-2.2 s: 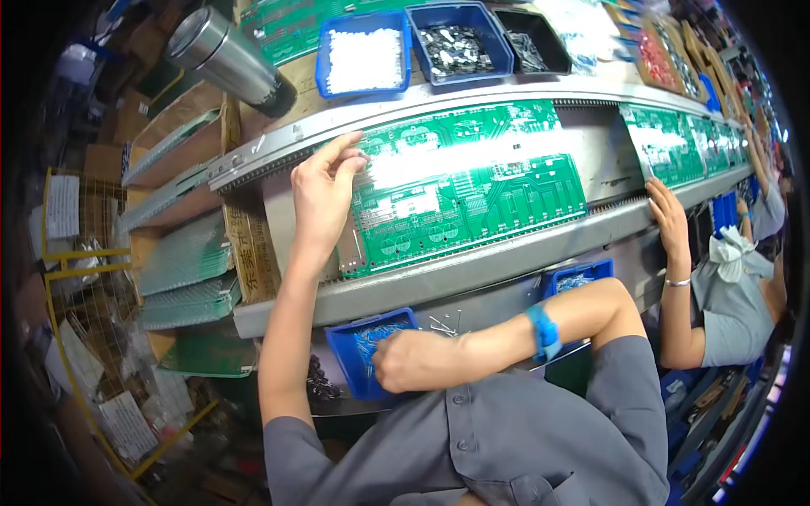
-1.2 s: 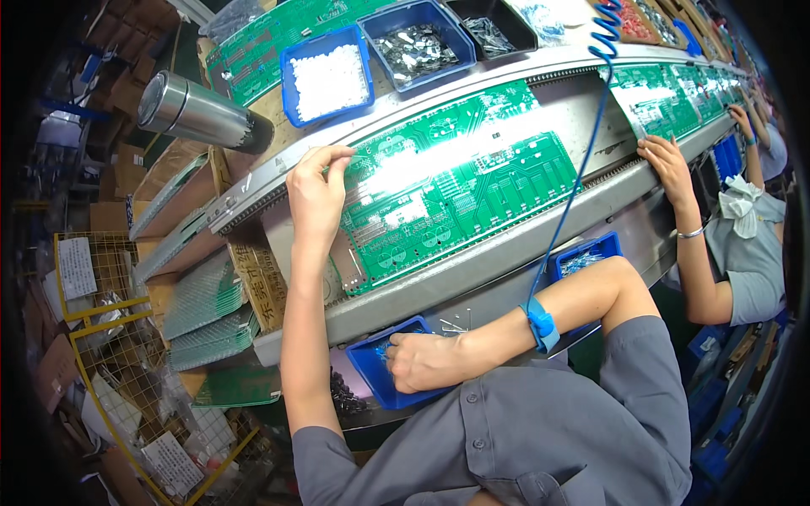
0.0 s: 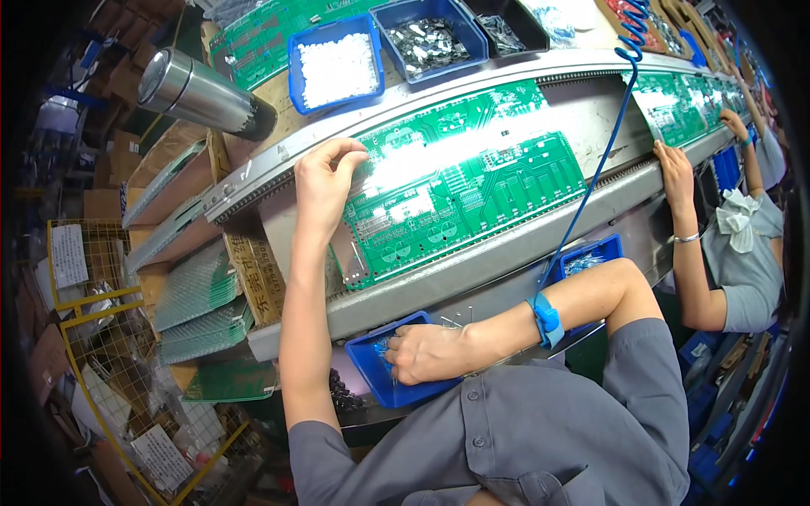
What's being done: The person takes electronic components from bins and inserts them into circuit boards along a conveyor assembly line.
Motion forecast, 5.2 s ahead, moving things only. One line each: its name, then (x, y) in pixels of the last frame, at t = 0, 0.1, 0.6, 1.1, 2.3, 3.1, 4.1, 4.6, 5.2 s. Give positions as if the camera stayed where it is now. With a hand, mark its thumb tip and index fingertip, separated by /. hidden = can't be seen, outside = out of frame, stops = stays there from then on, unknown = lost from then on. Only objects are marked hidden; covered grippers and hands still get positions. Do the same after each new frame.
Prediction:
small blue leaded component: hidden hidden hidden hidden hidden (420, 178) (438, 180) stops
left hand: (357, 155)/(359, 150) (360, 151)/(360, 147) (364, 147)/(362, 143) (364, 147)/(362, 143) (378, 157)/(380, 151) (412, 181)/(414, 175) (346, 170)/(354, 159) (332, 188)/(334, 178) (333, 186)/(337, 178)
right hand: (412, 371)/(412, 364) (412, 371)/(412, 364) (412, 370)/(411, 364) (412, 370)/(411, 364) (425, 382)/(425, 373) (428, 177)/(423, 173) (449, 175)/(438, 173) stops

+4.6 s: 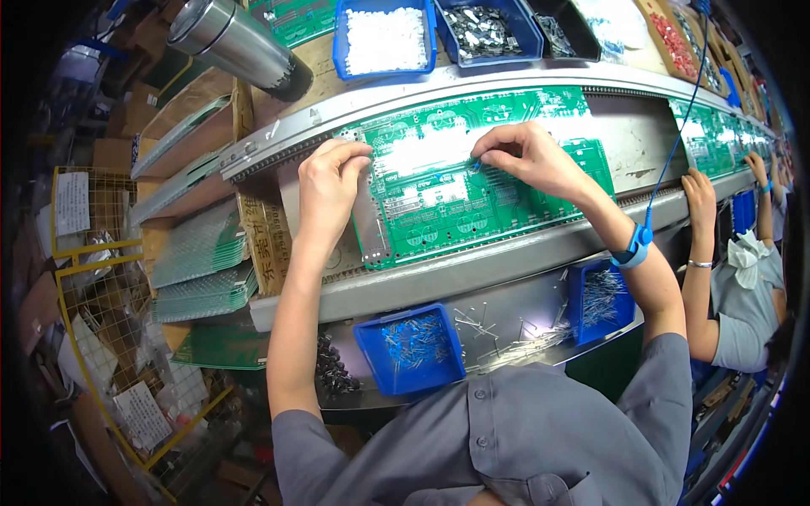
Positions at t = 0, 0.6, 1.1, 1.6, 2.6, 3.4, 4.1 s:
left hand: (363, 160)/(366, 150) (364, 159)/(369, 151) (359, 158)/(366, 150) (367, 158)/(373, 147) (424, 168)/(424, 162) (408, 148)/(411, 140) (408, 137)/(410, 132)
right hand: (484, 158)/(475, 156) (484, 161)/(477, 159) (482, 159)/(476, 159) (484, 159)/(478, 158) (479, 128)/(474, 124) (469, 187)/(469, 179) (479, 221)/(481, 214)

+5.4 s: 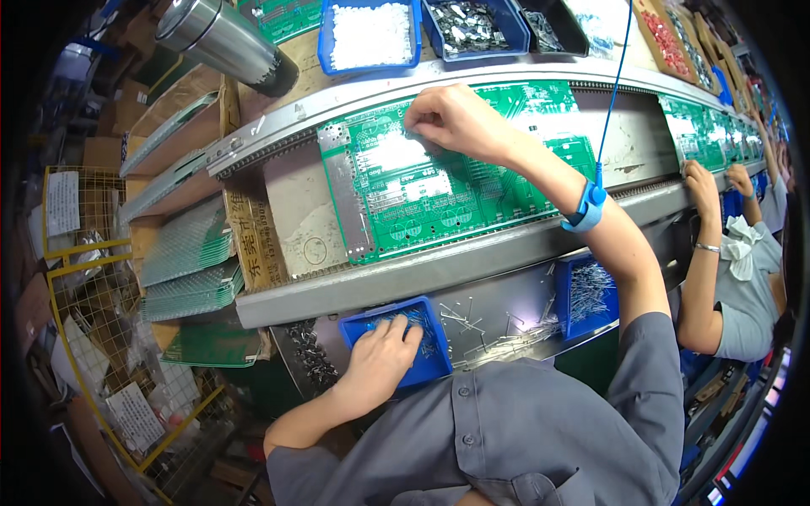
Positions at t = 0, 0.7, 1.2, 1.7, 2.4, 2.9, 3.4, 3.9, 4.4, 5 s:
small blue leaded component: hidden hidden hidden hidden hidden hidden hidden (402, 344) (403, 318) (440, 236)
left hand: (408, 359)/(411, 337) (404, 348)/(406, 340) (398, 346)/(398, 341) (393, 341)/(394, 335) (386, 339)/(389, 331) (384, 339)/(382, 328) (399, 348)/(399, 341) (397, 349)/(396, 345) (391, 320)/(393, 315) (429, 239)/(433, 231)
right hand: (420, 128)/(411, 123) (422, 131)/(416, 126) (416, 139)/(410, 130) (712, 355)/(703, 347) (707, 442)/(703, 447) (694, 466)/(688, 480) outside unknown

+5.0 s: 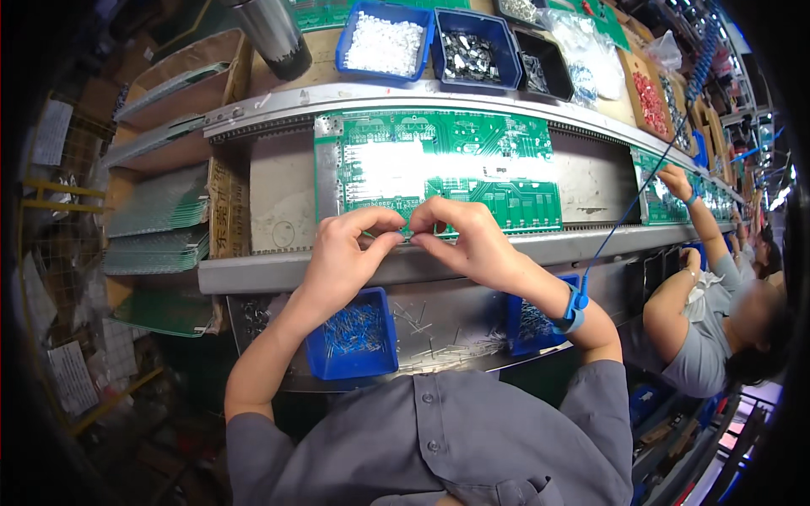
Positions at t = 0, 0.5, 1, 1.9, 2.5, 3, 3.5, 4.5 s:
small blue leaded component: (406, 233) (461, 199) (450, 192) (444, 196) hidden hidden hidden hidden
left hand: (396, 235)/(400, 228) (347, 229)/(351, 227) (334, 221)/(339, 213) (330, 215)/(333, 207) (330, 216)/(337, 208) (334, 207)/(342, 194) (336, 208)/(344, 194) (355, 353)/(361, 329)
right hand: (419, 241)/(414, 223) (470, 201)/(463, 192) (462, 194)/(454, 186) (457, 194)/(448, 191) (411, 263)/(406, 251) (349, 356)/(348, 357) (353, 358)/(354, 353) (415, 215)/(406, 209)

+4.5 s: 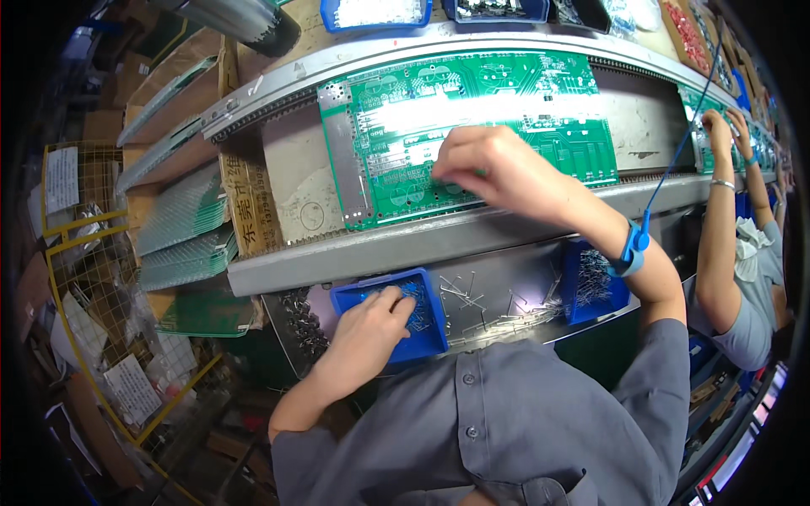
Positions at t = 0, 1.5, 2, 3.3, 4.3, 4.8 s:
small blue leaded component: hidden hidden (402, 307) (421, 179) (422, 162) (426, 163)
left hand: (402, 332)/(406, 306) (399, 315)/(401, 308) (379, 303)/(393, 300) (407, 180)/(410, 174) (410, 164)/(416, 156) (414, 165)/(420, 159)
right hand: (452, 179)/(440, 175) (471, 176)/(458, 160) (608, 283)/(612, 271) (596, 279)/(601, 272) (608, 278)/(612, 274) (608, 278)/(612, 274)

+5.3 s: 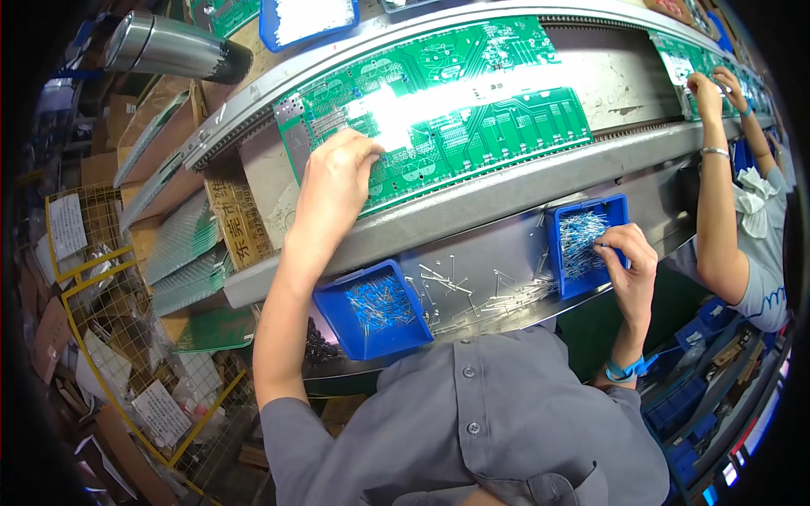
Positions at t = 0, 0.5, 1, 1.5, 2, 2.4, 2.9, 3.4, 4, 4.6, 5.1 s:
small light-blue leaded component: (595, 244) (603, 244) (466, 161) (443, 118) (462, 122) (456, 125) (439, 132) (438, 133) (441, 138) (437, 139) hidden
left hand: (373, 156)/(378, 149) (379, 161)/(375, 151) (457, 197)/(452, 156) (392, 186)/(396, 178) (370, 185)/(375, 169) (349, 191)/(356, 179) (307, 180)/(308, 169) (306, 177)/(304, 168) (300, 180)/(302, 163) (319, 179)/(323, 170) (332, 181)/(333, 172)
right hand: (602, 247)/(605, 242) (605, 245)/(607, 240) (465, 165)/(457, 166) (443, 124)/(426, 113) (466, 128)/(454, 116) (466, 127)/(463, 119) (449, 130)/(440, 121) (449, 131)/(441, 123) (454, 139)/(445, 130) (453, 146)/(442, 134) (596, 247)/(595, 231)

